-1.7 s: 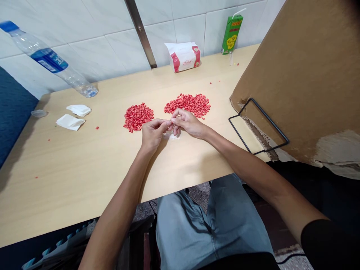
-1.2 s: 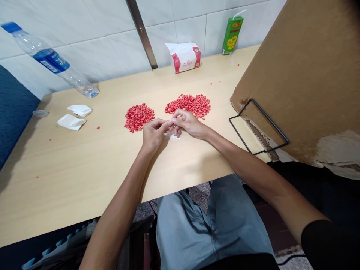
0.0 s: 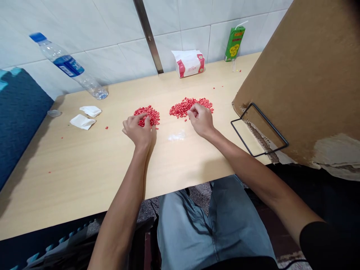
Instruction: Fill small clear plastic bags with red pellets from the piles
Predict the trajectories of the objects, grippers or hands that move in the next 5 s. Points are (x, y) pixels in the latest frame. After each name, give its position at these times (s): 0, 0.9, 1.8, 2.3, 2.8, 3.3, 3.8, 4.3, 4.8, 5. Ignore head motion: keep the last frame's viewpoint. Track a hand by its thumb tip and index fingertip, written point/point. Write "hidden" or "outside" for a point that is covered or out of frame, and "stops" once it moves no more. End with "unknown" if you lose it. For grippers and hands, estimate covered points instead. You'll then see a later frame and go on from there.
left hand: (149, 118)/(147, 115) (183, 141)/(181, 135) (180, 133)/(181, 134) (179, 133)/(180, 130) (177, 131)/(180, 129) (178, 131)/(178, 130) (176, 131)/(178, 128) (173, 125)/(169, 119) (170, 124)/(167, 118) (171, 123)/(169, 118)
right hand: (189, 111)/(190, 115) (186, 115)/(186, 115) (186, 114)/(185, 114) (187, 114)/(185, 114) (187, 114)/(185, 114) (187, 114)/(184, 114) (187, 115)/(184, 116) (180, 116)/(180, 115) (175, 121)/(178, 121) (174, 121)/(177, 121)

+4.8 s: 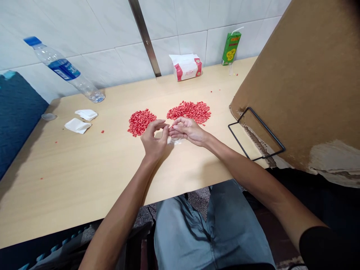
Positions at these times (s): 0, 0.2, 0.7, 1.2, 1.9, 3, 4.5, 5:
left hand: (167, 128)/(164, 122) (168, 127)/(166, 123) (168, 128)/(166, 122) (167, 129)/(169, 124) (169, 126)/(168, 122) (171, 126)/(172, 128) (169, 129)/(171, 131) (170, 129)/(173, 131)

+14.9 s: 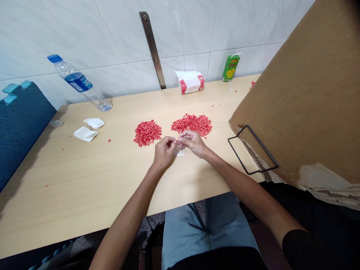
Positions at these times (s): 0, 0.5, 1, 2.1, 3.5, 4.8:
left hand: (176, 142)/(177, 144) (177, 140)/(178, 140) (177, 141)/(178, 141) (151, 133)/(151, 133) (170, 142)/(171, 143) (171, 145)/(175, 143)
right hand: (178, 139)/(180, 139) (179, 137)/(180, 138) (179, 138)/(180, 139) (206, 122)/(205, 131) (187, 131)/(188, 133) (181, 139)/(183, 138)

